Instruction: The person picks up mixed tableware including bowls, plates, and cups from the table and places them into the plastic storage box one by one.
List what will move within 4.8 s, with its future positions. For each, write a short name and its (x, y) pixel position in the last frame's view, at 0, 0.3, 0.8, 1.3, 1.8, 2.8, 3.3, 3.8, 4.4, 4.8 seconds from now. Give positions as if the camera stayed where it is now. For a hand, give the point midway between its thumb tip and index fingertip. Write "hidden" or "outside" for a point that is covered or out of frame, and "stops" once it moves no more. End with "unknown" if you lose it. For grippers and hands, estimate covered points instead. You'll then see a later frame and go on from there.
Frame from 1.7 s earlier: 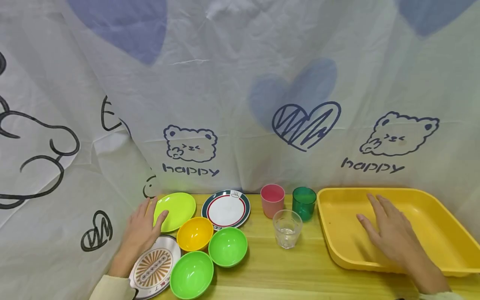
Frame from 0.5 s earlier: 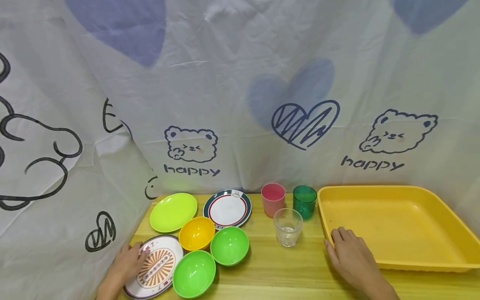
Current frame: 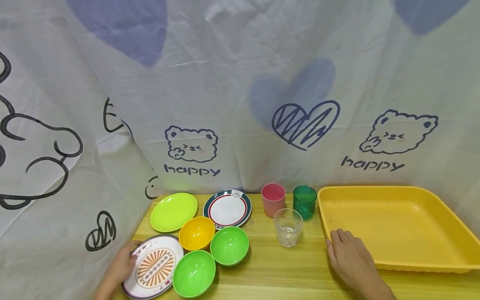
white plate with orange sunburst pattern: (154, 268) (147, 264) (136, 257) (139, 240) (148, 222) (173, 211) (189, 206) (205, 201) (218, 201) (229, 200)
left hand: (141, 244) (131, 241) (117, 235) (118, 228) (125, 220) (150, 209) (165, 202) (179, 197) (193, 196) (203, 195)

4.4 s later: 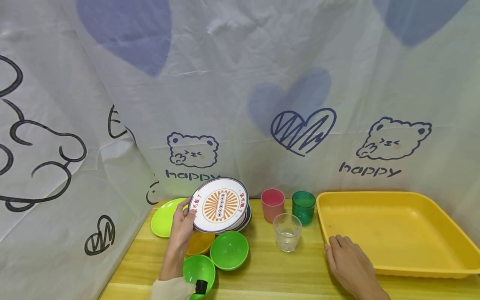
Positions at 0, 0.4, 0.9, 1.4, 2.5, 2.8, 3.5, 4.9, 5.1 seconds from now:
white plate with orange sunburst pattern: (218, 205) (229, 204) (243, 206) (258, 207) (279, 213) (284, 216) (289, 219) (366, 221) (375, 222)
left hand: (193, 201) (203, 200) (216, 199) (231, 198) (249, 201) (252, 202) (258, 205) (196, 199) (183, 198)
right hand: (323, 245) (323, 246) (323, 245) (322, 245) (318, 212) (306, 201) (307, 204) (385, 201) (395, 203)

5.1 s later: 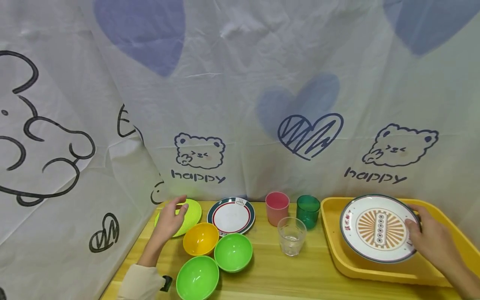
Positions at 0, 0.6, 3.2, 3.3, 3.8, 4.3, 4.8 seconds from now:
white plate with orange sunburst pattern: (380, 228) (398, 238) hidden hidden hidden (408, 245) (409, 245)
lime green plate: (180, 217) (180, 217) (177, 219) (176, 219) (172, 219) (170, 213) (173, 207)
left hand: (188, 198) (165, 207) (164, 225) (163, 226) (160, 227) (153, 218) (153, 208)
right hand: (401, 209) (417, 216) unknown

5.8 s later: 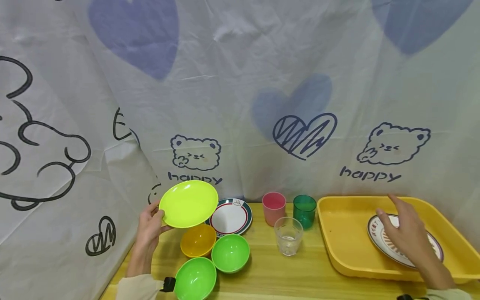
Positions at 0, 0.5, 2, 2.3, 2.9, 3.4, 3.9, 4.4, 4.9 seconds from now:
lime green plate: (188, 204) (203, 203) (235, 213) (242, 217) (257, 225) (267, 230) (275, 233) (280, 232) (318, 228)
left hand: (166, 202) (179, 200) (210, 207) (216, 209) (230, 213) (239, 216) (245, 217) (250, 219) (237, 207)
right hand: (375, 198) (359, 195) (322, 199) (312, 203) (297, 209) (291, 214) (293, 217) (300, 213) (334, 206)

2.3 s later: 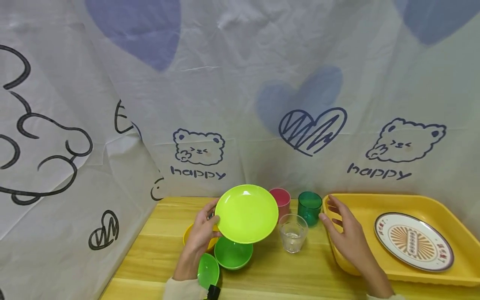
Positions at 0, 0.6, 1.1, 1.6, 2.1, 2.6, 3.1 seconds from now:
lime green plate: (246, 214) (262, 222) (272, 228) (280, 231) (285, 230) (324, 227) (380, 230)
left hand: (220, 205) (234, 209) (243, 213) (249, 214) (254, 216) (241, 204) (222, 191)
right hand: (319, 201) (303, 207) (296, 212) (298, 215) (305, 211) (342, 205) (397, 207)

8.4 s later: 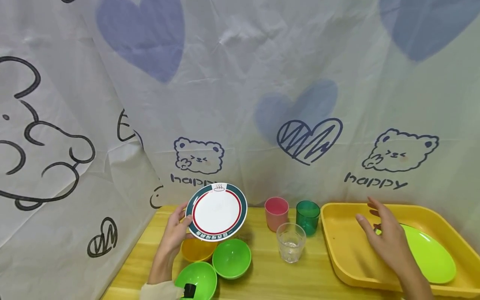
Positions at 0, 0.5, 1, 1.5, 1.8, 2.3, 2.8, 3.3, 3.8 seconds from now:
white plate with teal and red rim: (216, 212) (219, 213) (228, 217) (238, 221) (247, 226) (261, 234) (269, 236) (276, 237) (316, 234)
left hand: (192, 206) (196, 206) (204, 208) (212, 210) (221, 212) (233, 217) (240, 218) (247, 222) (237, 224)
right hand: (354, 203) (341, 200) (323, 204) (310, 208) (299, 213) (286, 219) (287, 222) (296, 219) (332, 213)

